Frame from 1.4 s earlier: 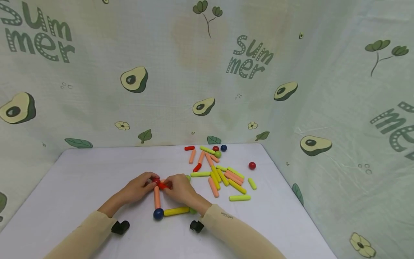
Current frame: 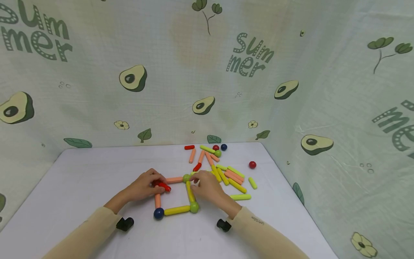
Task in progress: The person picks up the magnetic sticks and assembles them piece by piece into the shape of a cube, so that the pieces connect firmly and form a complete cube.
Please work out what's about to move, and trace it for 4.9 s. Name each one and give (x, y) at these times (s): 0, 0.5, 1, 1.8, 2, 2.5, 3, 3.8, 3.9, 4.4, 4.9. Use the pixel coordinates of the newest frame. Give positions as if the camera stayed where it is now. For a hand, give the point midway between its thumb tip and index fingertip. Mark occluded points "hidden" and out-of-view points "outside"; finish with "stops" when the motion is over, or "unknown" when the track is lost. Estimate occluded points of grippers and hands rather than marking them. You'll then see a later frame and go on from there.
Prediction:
long pink magnetic stick: (212, 185) (212, 184) (192, 190) (177, 193) (178, 188) (191, 191) (189, 192) (175, 194) stops
right hand: (190, 186) (212, 187) (192, 193) (177, 195) (178, 193) (190, 196) (188, 196) (177, 199) stops

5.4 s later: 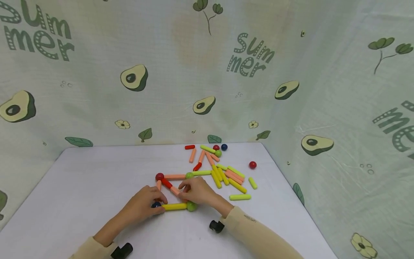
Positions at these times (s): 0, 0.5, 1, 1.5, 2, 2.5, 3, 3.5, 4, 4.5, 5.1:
magnetic stick and ball frame: (174, 192) (173, 191) (172, 190) (172, 190) (171, 189) (169, 188) (168, 186) (167, 185) (168, 185) (168, 185) (164, 182)
short red magnetic stick: (167, 183) (166, 181) (165, 181) (165, 181) (165, 179) (165, 178) (164, 176) (164, 175) (164, 173) stops
long yellow magnetic stick: (216, 179) (214, 179) (213, 178) (211, 183) (196, 184) (182, 192) (177, 192) (176, 190) (175, 190) (175, 191) (166, 189)
long lime magnetic stick: (202, 173) (202, 173) (201, 174) (195, 176) stops
left hand: (164, 212) (161, 209) (159, 208) (159, 207) (158, 206) (155, 203) (152, 199) (162, 194) (173, 192) (174, 193) (166, 191)
right hand: (179, 195) (208, 180) (214, 182) (210, 186) (195, 188) (180, 197) (177, 194) (176, 190) (176, 190) (186, 182) (249, 163)

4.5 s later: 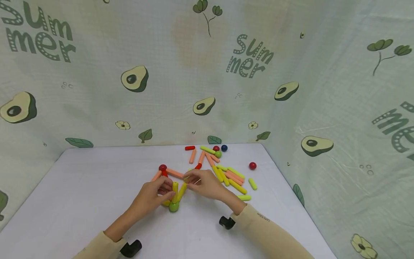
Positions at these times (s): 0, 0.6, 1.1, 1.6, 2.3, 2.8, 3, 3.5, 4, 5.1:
long yellow magnetic stick: (175, 192) (166, 190) (166, 188) (165, 189) (164, 189) (158, 193) stops
red magnetic ball: (252, 165) (251, 164) (241, 163) (189, 169) (166, 177) (162, 177) (161, 177) (157, 176) stops
long yellow magnetic stick: (217, 173) (217, 173) (217, 173) (217, 173) (217, 173) (217, 173) (217, 173) (216, 173) (215, 172) (197, 171)
left hand: (174, 194) (166, 192) (165, 190) (165, 191) (164, 191) (160, 183) (160, 181) stops
right hand: (186, 183) (249, 164) (241, 165) (190, 171) (167, 178) (163, 179) (163, 179) (202, 173) (215, 175) (198, 174)

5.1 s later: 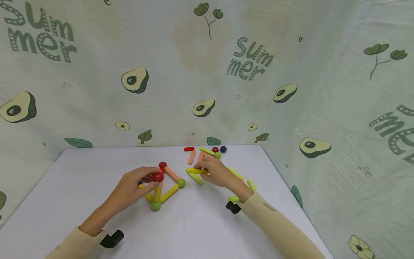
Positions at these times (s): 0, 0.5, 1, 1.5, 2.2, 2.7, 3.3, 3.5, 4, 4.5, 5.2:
long yellow magnetic stick: (157, 192) (157, 192) (156, 194) (155, 195) (154, 195) (154, 195) (154, 194) (153, 195) (154, 195) (150, 193) (150, 197)
red magnetic ball: (158, 177) (158, 178) (155, 179) (152, 179) (150, 179) (148, 179) (149, 179) (149, 179) (150, 179) (145, 177) hidden
long yellow magnetic stick: (197, 171) (174, 173) (171, 173) (170, 172) (169, 171) (169, 171) (169, 170) (168, 170) (169, 170) (166, 171) (169, 170)
green magnetic ball: (217, 155) (217, 155) (217, 155) (217, 155) (217, 155) (217, 156) (219, 160) (211, 155) (185, 163) (182, 165) (181, 164)
left hand: (158, 180) (158, 181) (163, 179) (161, 179) (158, 179) (157, 179) (157, 178) (157, 178) (157, 178) (154, 177) (172, 170)
right hand: (198, 174) (176, 175) (173, 174) (179, 170) (217, 156) (217, 159) (218, 162) (209, 159) (183, 165) (180, 167) (179, 165)

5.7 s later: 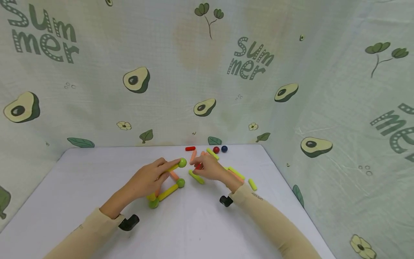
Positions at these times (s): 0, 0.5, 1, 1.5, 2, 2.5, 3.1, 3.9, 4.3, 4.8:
magnetic stick and ball frame: (161, 183) (161, 184) (161, 184) (161, 184) (163, 184) (166, 183) (169, 182) stops
long pink magnetic stick: (158, 191) (158, 191) (158, 191) (158, 191) (160, 189) (161, 186) (166, 184) stops
long yellow magnetic stick: (151, 196) (152, 197) (152, 197) (152, 196) (152, 196) (151, 192) (153, 188) stops
long lime magnetic stick: (196, 177) (194, 175) (188, 171) (183, 172) (181, 173) (184, 177) (186, 179) stops
left hand: (174, 170) (174, 170) (174, 169) (173, 169) (168, 172) (157, 177) stops
right hand: (192, 170) (194, 177) (188, 175) (182, 174) (180, 175) (183, 180) (186, 182) (231, 171) (236, 171) (235, 172)

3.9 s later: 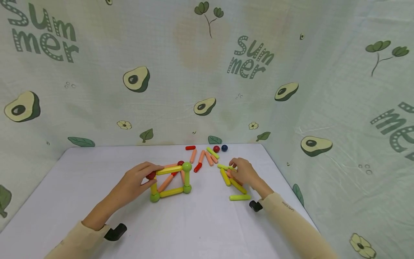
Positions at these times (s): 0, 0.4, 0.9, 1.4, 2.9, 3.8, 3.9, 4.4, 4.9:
short lime magnetic stick: (223, 167) (223, 167) (223, 167) (222, 166) (166, 179) stops
long yellow magnetic stick: (225, 177) (225, 177) (225, 177) (225, 177) (225, 177) (220, 178) (219, 178) (217, 179) (191, 187)
right hand: (231, 170) (237, 170) (235, 171) (224, 167) (167, 182) (197, 180) (207, 177) (217, 181) (192, 191)

